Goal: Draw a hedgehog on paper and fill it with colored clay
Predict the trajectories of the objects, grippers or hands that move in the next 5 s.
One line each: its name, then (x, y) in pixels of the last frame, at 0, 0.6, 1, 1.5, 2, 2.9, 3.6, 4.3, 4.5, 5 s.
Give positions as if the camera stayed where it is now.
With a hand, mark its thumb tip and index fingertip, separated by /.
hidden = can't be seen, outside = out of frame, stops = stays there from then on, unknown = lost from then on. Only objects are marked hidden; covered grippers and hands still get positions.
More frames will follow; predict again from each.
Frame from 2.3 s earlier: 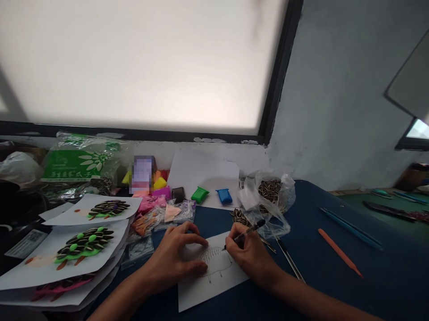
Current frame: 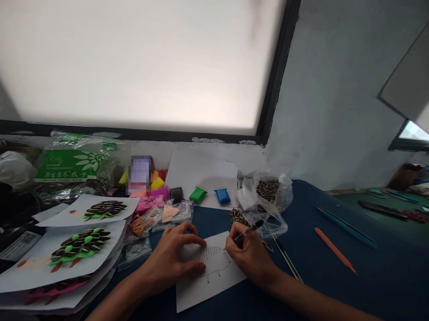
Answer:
black pen: (243, 236) (243, 235) (243, 236) (235, 248) (231, 255) stops
left hand: (204, 265)/(206, 249) (204, 265)/(206, 249) (204, 265)/(206, 249) (197, 256)/(205, 248) stops
right hand: (226, 239)/(233, 246) (225, 239)/(233, 246) (225, 239)/(233, 246) (212, 253)/(220, 258) (207, 261)/(211, 264) (205, 261)/(210, 264) (207, 260)/(215, 263) stops

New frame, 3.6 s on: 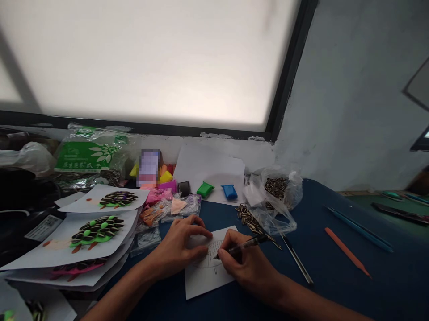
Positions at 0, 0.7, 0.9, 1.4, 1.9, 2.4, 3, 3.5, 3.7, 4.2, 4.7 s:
right hand: (215, 252)/(223, 256) (215, 252)/(222, 256) (216, 251)/(222, 255) (217, 251)/(222, 257) (219, 248)/(225, 255) (220, 248)/(225, 255) (221, 244)/(227, 251) (221, 245)/(228, 252) (221, 245)/(228, 252) (223, 242)/(231, 249) (222, 242)/(229, 250)

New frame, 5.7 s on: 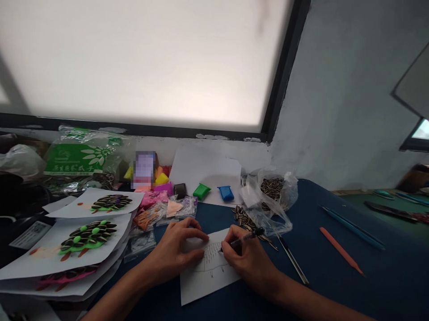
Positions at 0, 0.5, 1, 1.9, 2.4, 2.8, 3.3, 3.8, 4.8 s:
black pen: (242, 240) (242, 241) (244, 237) (243, 238) (246, 236) (245, 237) (253, 236) stops
right hand: (222, 241)/(228, 250) (222, 243)/(228, 250) (224, 239)/(231, 248) (224, 242)/(231, 248) (225, 240)/(234, 246) (225, 241)/(233, 246) (232, 237)/(239, 245) stops

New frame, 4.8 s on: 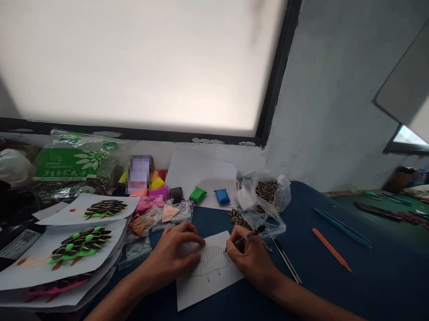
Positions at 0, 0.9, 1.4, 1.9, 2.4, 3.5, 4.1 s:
black pen: (245, 238) (242, 245) (235, 252) (234, 254) (237, 249) stops
right hand: (227, 241)/(233, 249) (218, 250)/(225, 256) (212, 257)/(219, 262) (211, 259)/(218, 264) (214, 254)/(222, 261) stops

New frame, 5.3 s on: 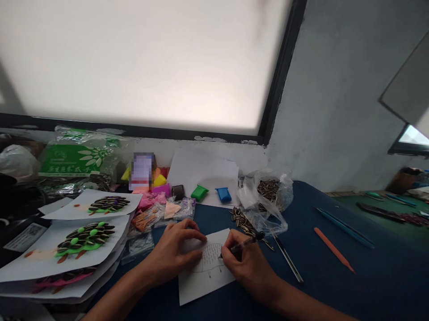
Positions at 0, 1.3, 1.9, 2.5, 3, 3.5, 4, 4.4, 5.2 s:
black pen: (241, 245) (246, 240) (245, 241) (247, 239) (249, 237) (248, 238) (236, 256) (233, 257) (238, 252)
right hand: (221, 247)/(229, 254) (227, 242)/(234, 250) (226, 246)/(234, 252) (228, 242)/(234, 249) (230, 242)/(237, 248) (229, 243)/(238, 249) (210, 260)/(217, 264) (209, 262)/(212, 266) (212, 257)/(220, 262)

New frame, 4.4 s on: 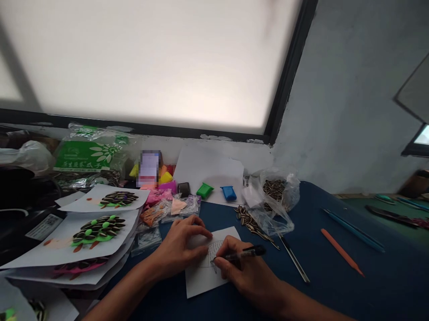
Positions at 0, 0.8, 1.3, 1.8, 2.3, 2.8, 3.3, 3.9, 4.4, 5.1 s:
black pen: (239, 255) (244, 250) (242, 252) (245, 250) (244, 251) (244, 251) (245, 249) (246, 249) (247, 246) (248, 246)
right hand: (215, 258)/(218, 262) (218, 253)/(226, 259) (218, 255)/(224, 261) (222, 252)/(229, 258) (220, 254)/(227, 260) (220, 254)/(228, 259) (222, 250)/(230, 256) (222, 254)/(232, 259) (223, 248)/(233, 255) (225, 250)/(234, 256)

